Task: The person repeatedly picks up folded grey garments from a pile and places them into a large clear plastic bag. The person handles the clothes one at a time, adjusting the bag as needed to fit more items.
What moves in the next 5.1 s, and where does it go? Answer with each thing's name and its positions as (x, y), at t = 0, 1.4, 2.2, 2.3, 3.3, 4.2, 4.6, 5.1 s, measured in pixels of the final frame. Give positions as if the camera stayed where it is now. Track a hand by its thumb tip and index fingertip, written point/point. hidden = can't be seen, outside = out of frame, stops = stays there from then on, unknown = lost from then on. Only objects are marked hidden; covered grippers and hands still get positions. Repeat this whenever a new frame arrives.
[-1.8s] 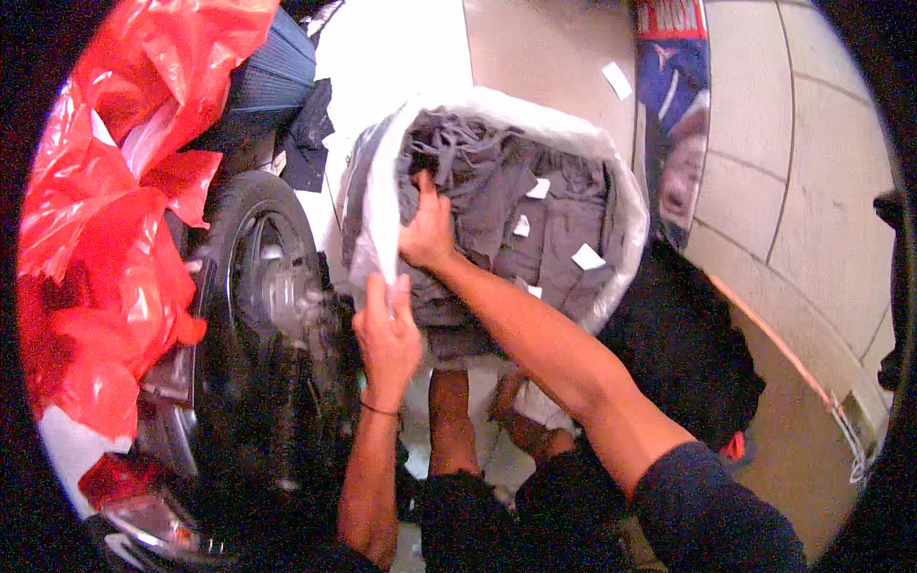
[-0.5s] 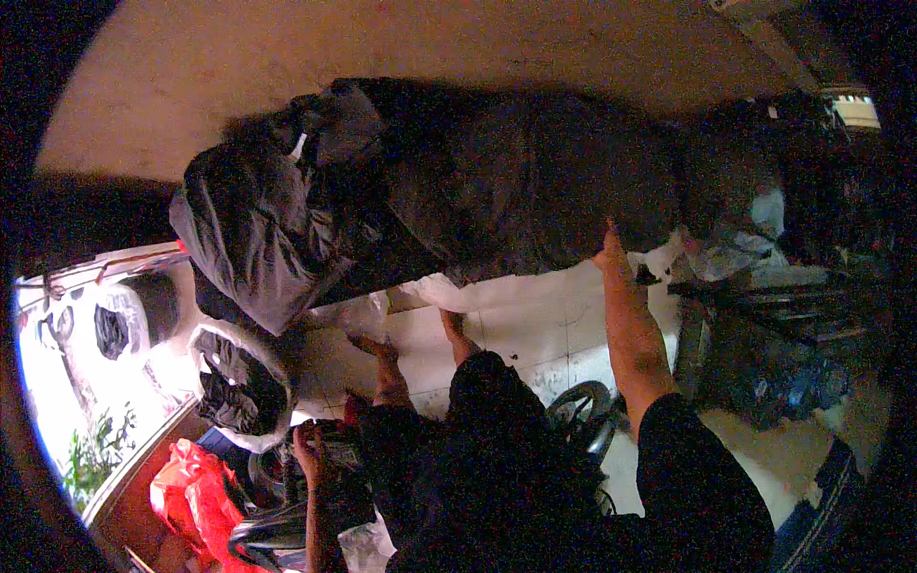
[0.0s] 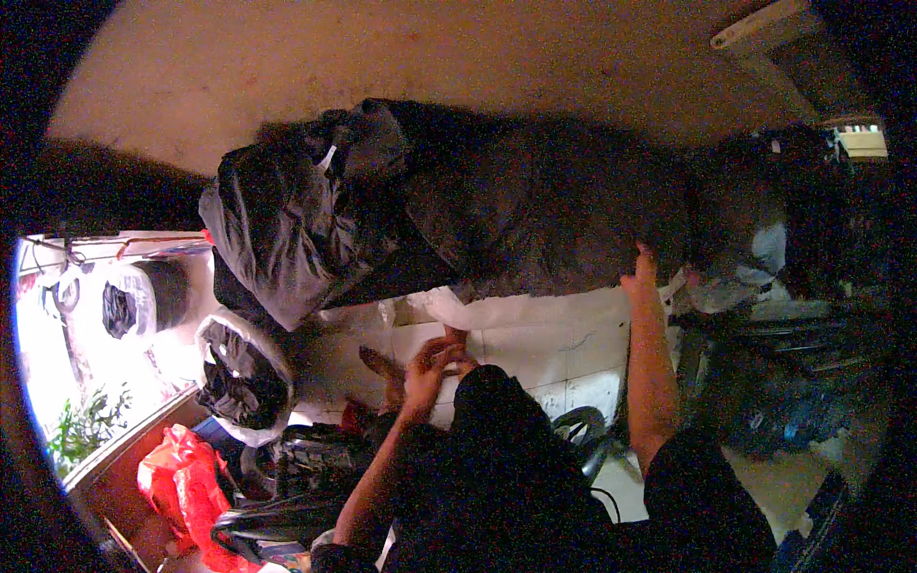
large clear plastic bag: (246, 375) (246, 375) (246, 375) (246, 375) (246, 375) (246, 375) (247, 379) (229, 390)
bundle of folded grey garments: (552, 208) (564, 210) (573, 217) (573, 223) (478, 313) (235, 379) (238, 381) (274, 374)
left hand: (444, 350)/(453, 342) (535, 211)/(522, 211) (523, 218)/(523, 227) (519, 226)/(521, 231) (467, 497)/(444, 434) (239, 423)/(236, 416) (211, 364)/(212, 365) (210, 395)/(204, 393)
right hand: (634, 240)/(623, 238) (664, 255)/(651, 245) (669, 271)/(656, 260) (672, 288)/(657, 274) (559, 367)/(561, 335) (270, 385)/(282, 368) (222, 376)/(212, 356) (228, 363)/(228, 350)

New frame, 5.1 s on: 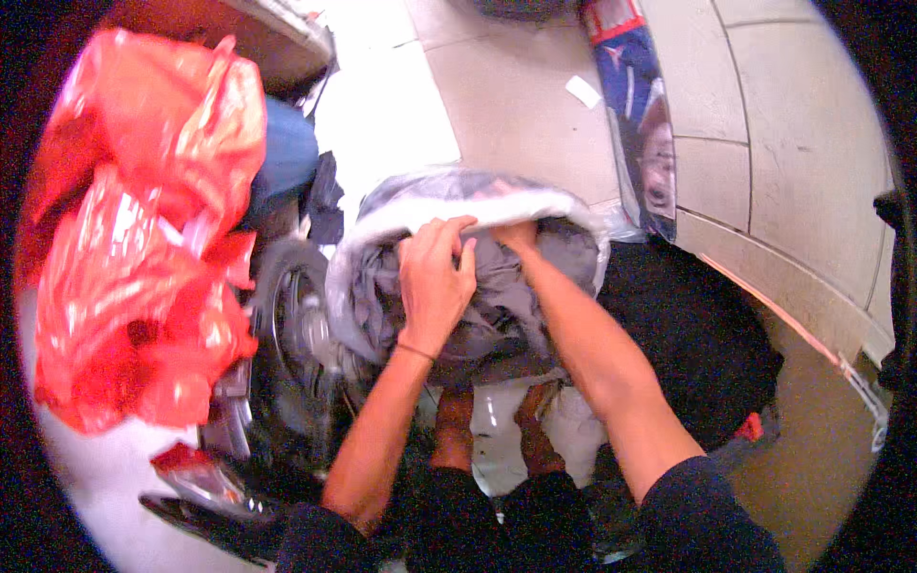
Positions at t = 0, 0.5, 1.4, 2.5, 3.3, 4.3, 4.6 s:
large clear plastic bag: (466, 272) (468, 266) (452, 257) (496, 302) (516, 315) stops
bundle of folded grey garments: (480, 294) (432, 310) (468, 260) (488, 302) (557, 381) stops
bundle of folded grey garments: hidden hidden hidden hidden (646, 476) (659, 477) (657, 539)
left hand: (454, 254)/(451, 233) (411, 348)/(416, 346) (471, 352)/(471, 363) (541, 297)/(545, 276) (429, 467)/(442, 448) (612, 498)/(608, 485) (678, 530)/(668, 522)
right hand: (468, 194)/(486, 179) (470, 350)/(456, 324) (465, 317)/(435, 295) (609, 314)/(619, 314) (595, 526)/(590, 518) (656, 517)/(660, 508) outside

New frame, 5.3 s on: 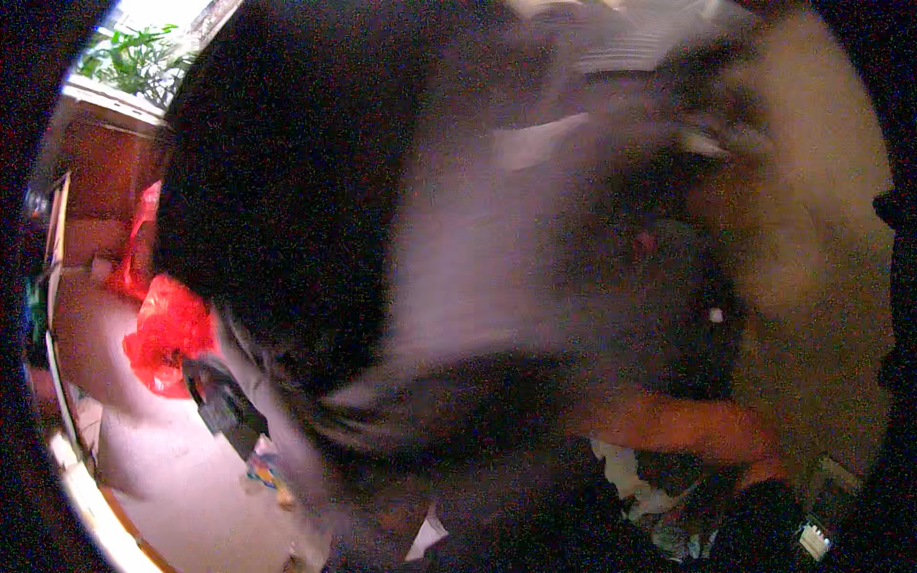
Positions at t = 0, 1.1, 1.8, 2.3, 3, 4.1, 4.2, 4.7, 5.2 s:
large clear plastic bag: (400, 267) (400, 267) (407, 254) (414, 263) (422, 243) (393, 262) stops
bundle of folded grey garments: (458, 244) (407, 257) (410, 278) (408, 250) (397, 264) stops
bundle of folded grey garments: hidden hidden hidden hidden hidden (693, 415) (693, 415) (684, 413) (704, 454)
left hand: (455, 386)/(466, 386) (367, 237)/(350, 235) (421, 213)/(411, 199) (412, 288)/(444, 261) (397, 219)/(384, 212) (408, 326)/(392, 304) (424, 381)/(418, 357) (524, 416)/(525, 398) (665, 453)/(658, 451)
right hand: (527, 405)/(494, 384) (428, 229)/(437, 217) (449, 214)/(456, 214) (466, 245)/(466, 263) (451, 194)/(460, 211) (659, 497)/(652, 490) (662, 485)/(654, 478) (682, 444)/(674, 442) (690, 493)/(684, 484)

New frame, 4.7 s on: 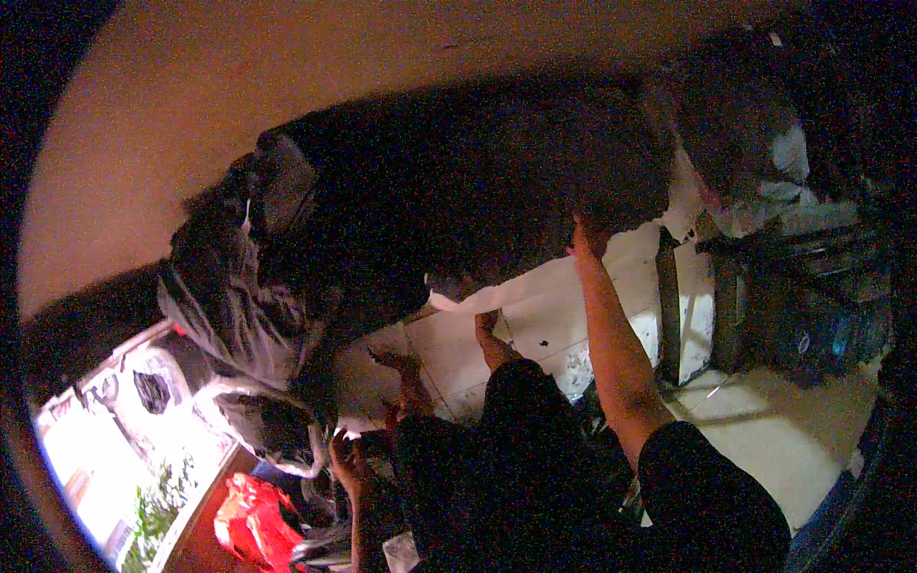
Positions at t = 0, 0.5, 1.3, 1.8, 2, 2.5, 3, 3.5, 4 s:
bundle of folded grey garments: (545, 179) (589, 213) (516, 396) (223, 507) (186, 497) (275, 440) (278, 449) (287, 410) (249, 418)
left hand: (362, 444)/(347, 433) (524, 299)/(537, 286) (455, 463)/(451, 446) outside/(237, 565) (240, 566)/(221, 556) (305, 469)/(300, 466) (260, 449)/(267, 450) (283, 476)/(287, 481) (281, 472)/(286, 471)
right hand: (593, 202)/(593, 204) (654, 264)/(635, 261) (617, 401)/(629, 381) (314, 554)/(266, 540) (281, 546)/(252, 521) (251, 471)/(237, 461) (252, 455)/(244, 445) (245, 418)/(243, 407) (287, 458)/(285, 454)

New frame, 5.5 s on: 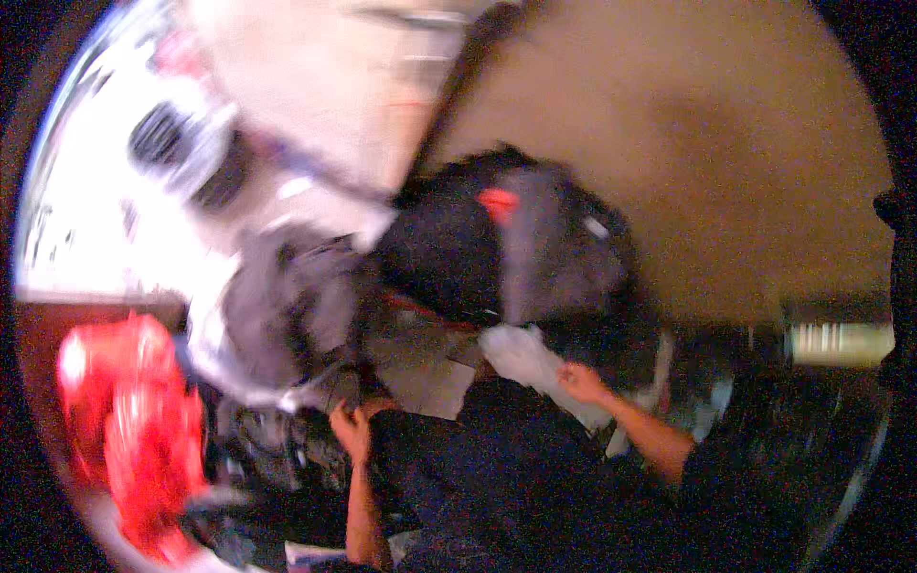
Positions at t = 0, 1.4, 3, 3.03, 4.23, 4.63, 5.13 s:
large clear plastic bag: (279, 318) (279, 318) (279, 318) (279, 318) (279, 318) (270, 335) (260, 326)
bundle of folded grey garments: hidden (656, 381) (207, 477) (208, 469) (263, 352) (278, 350) (303, 320)
left hand: (355, 409)/(340, 401) (645, 389)/(625, 386) outside/(190, 551) outside/(179, 550) (215, 395)/(218, 389) (212, 362)/(208, 364) (217, 381)/(218, 390)
right hand: (554, 378)/(555, 371) (688, 433)/(681, 426) (315, 394)/(312, 389) (313, 403)/(318, 381) (210, 361)/(197, 337) (231, 353)/(216, 332) (225, 310)/(219, 298)

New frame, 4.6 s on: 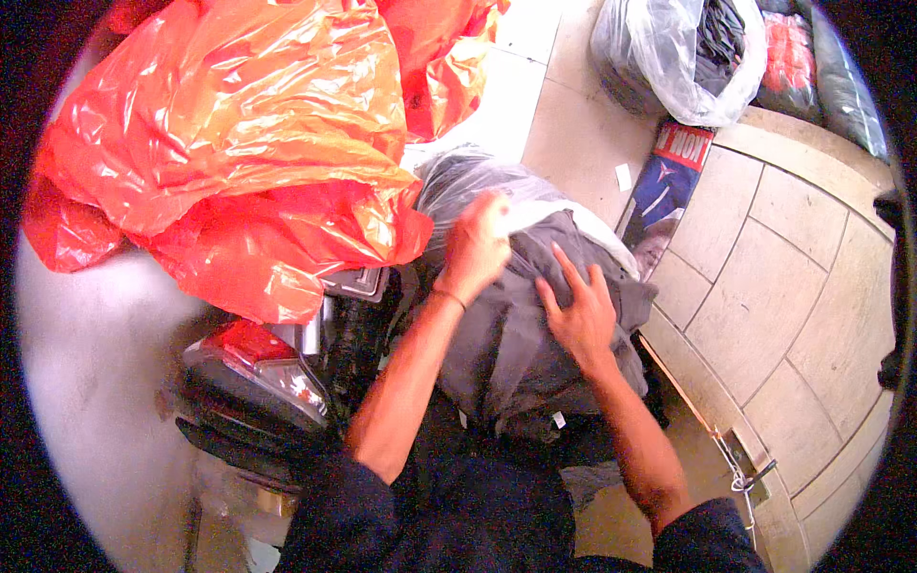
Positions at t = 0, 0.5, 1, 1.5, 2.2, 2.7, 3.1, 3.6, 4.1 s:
large clear plastic bag: (519, 251) (529, 238) (545, 234) (530, 245) (529, 243) (529, 255) (535, 258) (525, 274) (507, 233)
bundle of folded grey garments: (542, 322) (560, 313) (581, 280) (565, 288) (585, 286) (551, 290) (564, 286) (549, 302) (536, 266)
left hand: (504, 228)/(499, 222) (488, 257)/(466, 252) (477, 283)/(452, 276) (466, 321)/(443, 315) (549, 251)/(548, 225) (442, 309)/(430, 310) (445, 315)/(419, 306) (434, 354)/(404, 340) (595, 336)/(607, 319)
right hand: (542, 284)/(560, 246) (563, 213)/(569, 189) (537, 326)/(513, 260) (464, 332)/(450, 311) (539, 223)/(550, 211) (553, 260)/(593, 247) (513, 322)/(536, 293) (546, 434)/(548, 428) (584, 321)/(590, 319)

